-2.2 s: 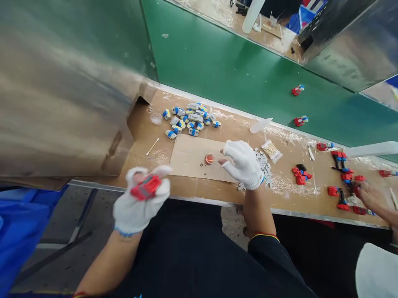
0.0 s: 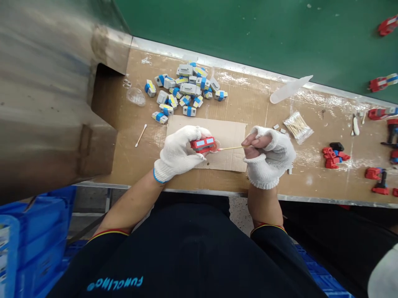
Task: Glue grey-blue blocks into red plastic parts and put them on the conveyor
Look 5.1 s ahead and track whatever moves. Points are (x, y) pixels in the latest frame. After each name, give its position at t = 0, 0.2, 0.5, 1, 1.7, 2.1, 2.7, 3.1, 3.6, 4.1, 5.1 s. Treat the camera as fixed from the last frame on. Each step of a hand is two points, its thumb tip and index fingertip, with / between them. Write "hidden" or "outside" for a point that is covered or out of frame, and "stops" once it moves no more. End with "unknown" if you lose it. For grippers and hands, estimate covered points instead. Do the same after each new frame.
red plastic part with light-blue windows: (203, 145) (204, 148) (204, 148) (204, 148) (204, 148) (203, 148) (191, 142) (186, 139) (190, 136) (209, 169) (205, 192)
cotton swab glue applicator: (230, 148) (222, 151) (218, 152) (216, 153) (216, 152) (235, 148) (220, 149) stops
left hand: (208, 153)/(205, 143) (207, 156)/(210, 146) (207, 157)/(210, 146) (206, 155)/(209, 145) (206, 156)/(208, 147) (208, 154)/(209, 146) (201, 151)/(191, 136) (199, 146)/(190, 133) (198, 143)/(193, 131) (214, 185)/(207, 161) (209, 206)/(211, 185)
right hand: (244, 144)/(247, 149) (233, 148)/(232, 152) (225, 148)/(224, 155) (224, 149)/(225, 157) (224, 149)/(225, 158) (244, 144)/(245, 153) (252, 146)/(256, 137) (275, 145)/(268, 145) (260, 144)/(259, 149) unknown

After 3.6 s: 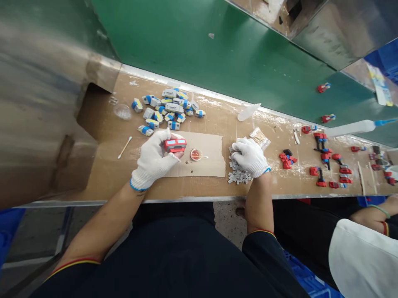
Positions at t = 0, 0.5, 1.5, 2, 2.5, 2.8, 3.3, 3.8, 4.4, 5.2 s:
red plastic part with light-blue windows: (175, 146) (194, 172) (191, 193) (190, 199) (191, 200) (191, 200) (192, 202) (187, 197) stops
left hand: (182, 152)/(178, 141) (198, 186)/(191, 166) (194, 206)/(195, 187) unknown

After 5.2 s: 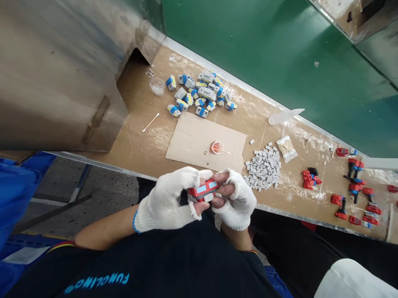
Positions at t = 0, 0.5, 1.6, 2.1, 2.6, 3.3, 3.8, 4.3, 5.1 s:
red plastic part with light-blue windows: (204, 190) (204, 193) (202, 200) (200, 201) (201, 203) (201, 204) (202, 204) (203, 206) (202, 203)
left hand: (208, 205)/(209, 187) (208, 204)/(204, 194) (207, 211)/(200, 203) (206, 210)/(196, 195) unknown
right hand: (208, 199)/(214, 197) (206, 195)/(210, 204) (194, 211)/(204, 202) (193, 212)/(204, 204) (186, 221)/(205, 201) (189, 212)/(198, 198) (190, 212)/(198, 192) (190, 215)/(199, 194) (190, 210)/(200, 188)

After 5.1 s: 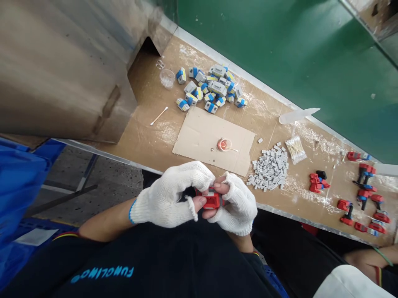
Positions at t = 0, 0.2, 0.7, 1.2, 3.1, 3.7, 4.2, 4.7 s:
red plastic part with light-blue windows: (210, 199) (209, 199) (209, 201) (213, 201) (203, 173) (214, 108) (210, 112) (209, 110)
left hand: (206, 197)/(201, 200) (205, 194)/(200, 202) (202, 195)/(203, 203) (205, 199)/(209, 208) (205, 189)/(202, 171) (221, 121)/(212, 104) (216, 121)/(208, 109) (214, 120)/(208, 107)
right hand: (197, 206)/(209, 185) (196, 205)/(208, 185) (195, 209)/(203, 188) (196, 198)/(197, 186) unknown

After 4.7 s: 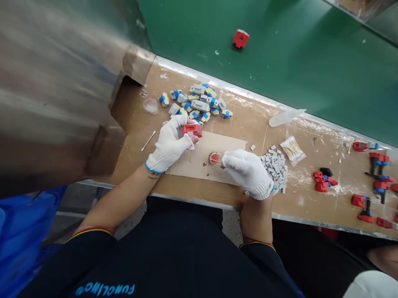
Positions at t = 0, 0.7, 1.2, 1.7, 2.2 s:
red plastic part with light-blue windows: (193, 130) (198, 137) (202, 143) (211, 157) (211, 158)
cotton swab glue applicator: (219, 161) (221, 157) (235, 155) (229, 157) (225, 157)
small flat grey plastic piece: hidden (198, 140) (202, 147) hidden hidden
left hand: (199, 139)/(192, 127) (205, 149)/(195, 130) (208, 154)/(200, 142) (214, 169)/(209, 154) (212, 169)/(211, 156)
right hand: (225, 162)/(222, 170) (223, 155)/(227, 163) (244, 149)/(245, 153) (241, 158)/(241, 156) (233, 157)/(237, 157)

